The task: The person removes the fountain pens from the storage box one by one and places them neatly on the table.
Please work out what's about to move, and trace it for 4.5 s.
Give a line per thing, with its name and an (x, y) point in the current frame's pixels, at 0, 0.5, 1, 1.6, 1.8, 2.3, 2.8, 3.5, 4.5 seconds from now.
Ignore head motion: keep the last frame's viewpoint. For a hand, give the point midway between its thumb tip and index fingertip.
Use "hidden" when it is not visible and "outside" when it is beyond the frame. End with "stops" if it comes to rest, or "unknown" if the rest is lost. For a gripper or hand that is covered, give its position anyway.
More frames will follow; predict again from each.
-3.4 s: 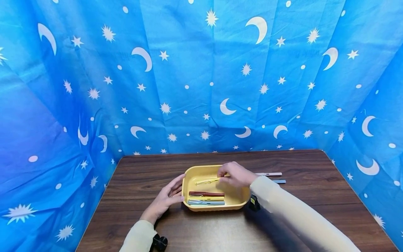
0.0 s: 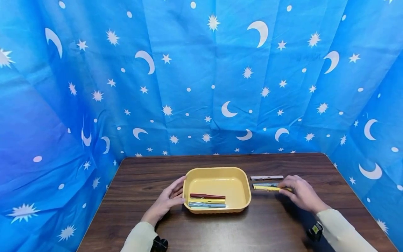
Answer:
right hand: (267, 188) (267, 190) (268, 191) (268, 193) (268, 192) (268, 192) (268, 192) (268, 192) (262, 182)

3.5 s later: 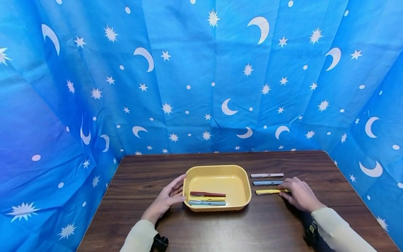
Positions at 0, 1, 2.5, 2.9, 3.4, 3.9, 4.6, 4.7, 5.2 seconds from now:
right hand: (268, 190) (262, 180) (230, 166) (214, 169) (203, 172) (197, 178) (201, 190) stops

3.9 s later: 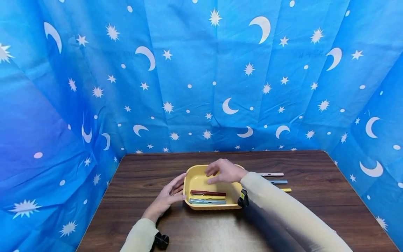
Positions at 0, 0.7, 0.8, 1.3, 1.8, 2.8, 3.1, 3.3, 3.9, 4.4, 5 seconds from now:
dark red fountain pen: (208, 193) (208, 193) (208, 193) (208, 193) (208, 192) (210, 188) (209, 185) (209, 184) (214, 180) (222, 178) (240, 171)
right hand: (198, 177) (202, 188) (202, 189) (203, 191) (204, 190) (206, 186) (207, 184) (206, 183) (211, 178) (219, 177) (235, 171)

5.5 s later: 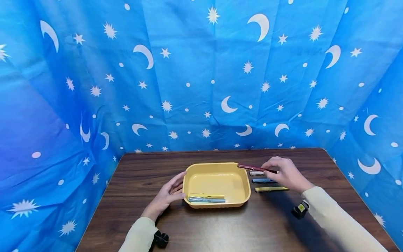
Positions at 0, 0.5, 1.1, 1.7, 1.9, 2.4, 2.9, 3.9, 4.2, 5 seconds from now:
dark red fountain pen: (258, 169) (270, 174) (276, 188) (276, 194) (276, 196) (275, 199) stops
right hand: (253, 169) (265, 176) (271, 188) (272, 194) (271, 195) (271, 197) (270, 195) (270, 195) (270, 194) (265, 181)

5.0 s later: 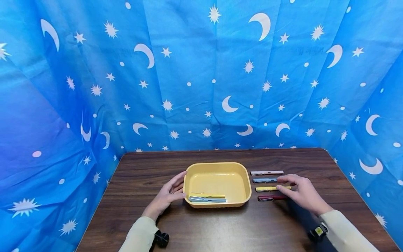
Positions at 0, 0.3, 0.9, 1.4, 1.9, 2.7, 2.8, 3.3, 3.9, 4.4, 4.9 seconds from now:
right hand: (266, 181) (261, 173) (241, 167) (225, 162) (211, 163) (199, 174) (198, 176) (200, 186) (202, 192) (204, 193) (207, 192)

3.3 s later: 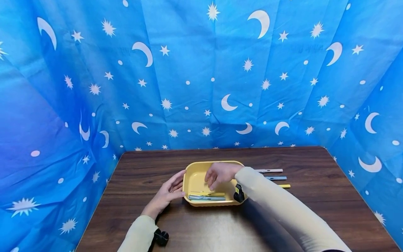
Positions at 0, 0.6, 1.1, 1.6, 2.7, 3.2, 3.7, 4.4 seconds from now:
yellow fountain pen: (207, 194) (207, 194) (208, 194) (208, 192) (211, 188) (213, 181) (218, 180) (225, 176)
right hand: (199, 185) (202, 190) (204, 192) (206, 190) (208, 185) (211, 181) (213, 179) (220, 172)

